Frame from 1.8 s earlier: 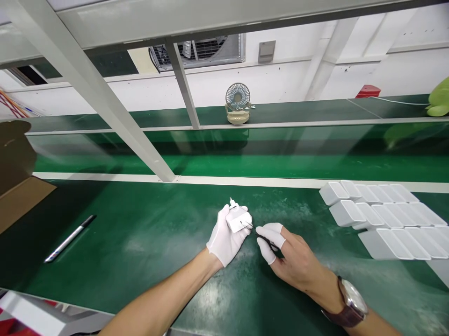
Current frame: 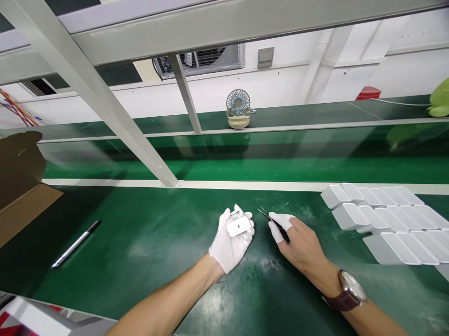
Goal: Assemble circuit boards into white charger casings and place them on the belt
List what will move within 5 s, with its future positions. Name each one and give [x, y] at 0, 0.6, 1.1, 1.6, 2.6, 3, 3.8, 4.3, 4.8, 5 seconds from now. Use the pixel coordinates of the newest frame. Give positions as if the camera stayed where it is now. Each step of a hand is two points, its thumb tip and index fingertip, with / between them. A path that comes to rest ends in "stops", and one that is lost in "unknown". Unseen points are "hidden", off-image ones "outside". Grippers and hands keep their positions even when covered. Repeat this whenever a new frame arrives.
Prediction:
white charger with plug: [239, 225] [233, 239] hidden hidden hidden hidden hidden hidden hidden hidden
left hand: [232, 208]/[241, 212] [232, 207]/[248, 214] [249, 250]/[249, 214] [242, 230]/[246, 216] [262, 265]/[245, 210] [262, 262]/[255, 221] [243, 229]/[257, 227] [244, 235]/[260, 232] stops
right hand: [275, 226]/[271, 213] [275, 222]/[270, 214] [271, 232]/[260, 220] [259, 245]/[249, 236] [264, 232]/[256, 226] [262, 237]/[256, 243] [257, 238]/[250, 245] stops

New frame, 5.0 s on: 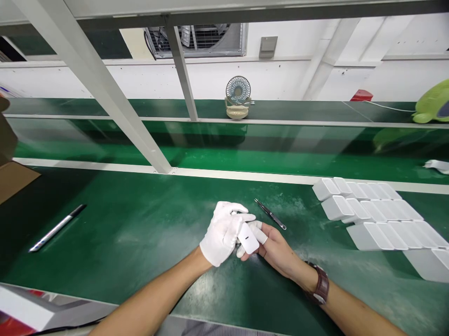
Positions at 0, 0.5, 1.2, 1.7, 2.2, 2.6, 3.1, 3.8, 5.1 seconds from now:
white charger with plug: hidden hidden hidden hidden [236, 161] [218, 147] [209, 130] stops
black tweezers: [271, 214] [271, 214] [271, 214] [271, 214] [271, 214] [271, 214] [267, 210] [281, 191] [245, 201]
left hand: [239, 219]/[254, 219] [239, 219]/[254, 219] [237, 218]/[252, 216] [244, 232]/[242, 221] unknown
right hand: [251, 226]/[242, 233] [251, 227]/[242, 233] [251, 225]/[243, 232] [253, 230]/[248, 218] [259, 222]/[253, 209] [263, 218]/[255, 205] [268, 214]/[264, 206] [285, 201]/[277, 197] [257, 211]/[251, 200]

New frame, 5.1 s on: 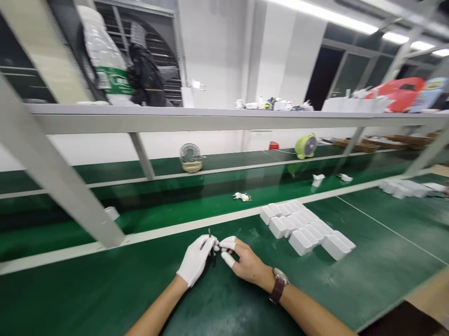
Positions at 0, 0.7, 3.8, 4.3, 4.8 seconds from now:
black tweezers: [212, 248] [73, 299] [72, 285] stops
circuit board with white plug: [244, 197] [244, 197] [186, 207] [234, 247] [234, 247]
left hand: [215, 237]/[219, 242] [72, 308]/[78, 293] [206, 207]/[201, 205] [258, 239]/[251, 229] [279, 227]/[280, 211]
right hand: [227, 256]/[219, 247] [232, 283]/[222, 274] [231, 268]/[226, 267] [225, 305]/[227, 301] [228, 301]/[229, 298]

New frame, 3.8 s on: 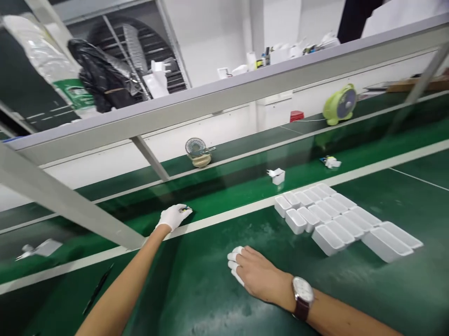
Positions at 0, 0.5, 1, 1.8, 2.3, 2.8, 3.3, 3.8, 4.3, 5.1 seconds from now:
circuit board with white plug: [184, 211] [240, 248] [240, 248] [240, 248] [240, 250] [235, 264] [226, 265] [226, 269] [229, 268] [224, 271]
white charger casing: [295, 221] [295, 221] [295, 221] [261, 211] [201, 247] [199, 255] [207, 261] [213, 264] [210, 262] [209, 260]
circuit board with white plug: [331, 162] [331, 162] [331, 162] [331, 162] [331, 162] [331, 162] [331, 162] [331, 162] [331, 162] [221, 202]
left hand: [206, 207]/[202, 205] [264, 242]/[258, 227] [291, 223]/[293, 202] [265, 217]/[259, 221] [204, 250]/[204, 256] [201, 261]/[204, 260] [208, 272]/[197, 241] [219, 282]/[197, 239] [215, 276]/[202, 242] [209, 275]/[201, 244]
right hand: [237, 271]/[233, 269] [228, 314]/[231, 309] [231, 309]/[234, 305] [231, 297]/[236, 292] [253, 249]/[240, 235] [248, 251]/[241, 245] [242, 273]/[226, 251] [237, 274]/[223, 251] [242, 273]/[228, 254] [216, 209]/[224, 196]

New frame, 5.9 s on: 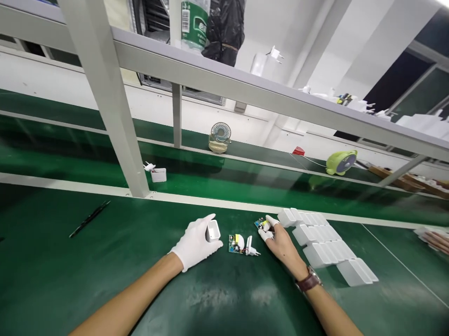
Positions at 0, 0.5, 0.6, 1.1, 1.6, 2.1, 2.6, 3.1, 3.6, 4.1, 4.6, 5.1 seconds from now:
circuit board with white plug: [238, 245] [239, 246] [239, 245] [247, 240] [239, 245] [240, 246] [240, 246] [241, 245] [240, 245] [239, 244] [233, 244] [223, 242]
white charger casing: [213, 231] [213, 232] [212, 231] [219, 240] [224, 245] [224, 247] [224, 248] [225, 248] [226, 247] [226, 248] [226, 245] [220, 244]
left hand: [218, 243]/[214, 216] [220, 244]/[212, 214] [219, 244]/[212, 215] [219, 248]/[223, 223] [228, 253]/[234, 228] [230, 257]/[234, 233] [229, 256]/[235, 234] [228, 254]/[235, 236] [232, 256]/[236, 236] [232, 258]/[237, 238] [229, 249]/[233, 242] [222, 246]/[225, 227]
right hand: [262, 230]/[266, 216] [244, 257]/[238, 234] [246, 256]/[240, 235] [254, 254]/[254, 234] [249, 262]/[247, 241] [248, 260]/[246, 239] [248, 260]/[245, 238] [249, 259]/[244, 238] [248, 260]/[244, 238] [247, 259]/[243, 238] [250, 251]/[244, 237] [235, 257]/[225, 246]

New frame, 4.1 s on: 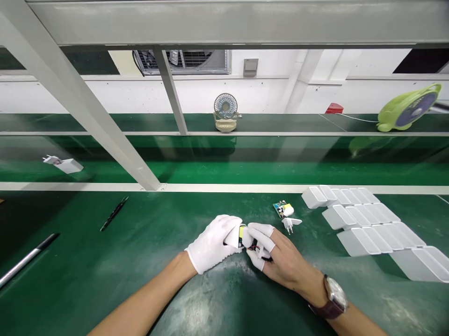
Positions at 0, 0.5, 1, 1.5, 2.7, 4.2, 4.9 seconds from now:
circuit board with white plug: [245, 236] [239, 234] [228, 233] [226, 235] [232, 234] hidden [248, 214]
white charger casing: [233, 237] [233, 234] [225, 234] [225, 239] [233, 238] [240, 233] [241, 225]
left hand: [241, 247]/[244, 227] [237, 239]/[241, 232] [227, 238]/[228, 217] [224, 223]/[224, 213] [228, 225]/[229, 213] [239, 246]/[237, 219] [233, 239]/[235, 219]
right hand: [257, 249]/[248, 230] [259, 242]/[252, 227] [243, 246]/[230, 236] [240, 246]/[229, 235] [241, 246]/[236, 228] [246, 228]/[237, 231] [251, 229]/[248, 219]

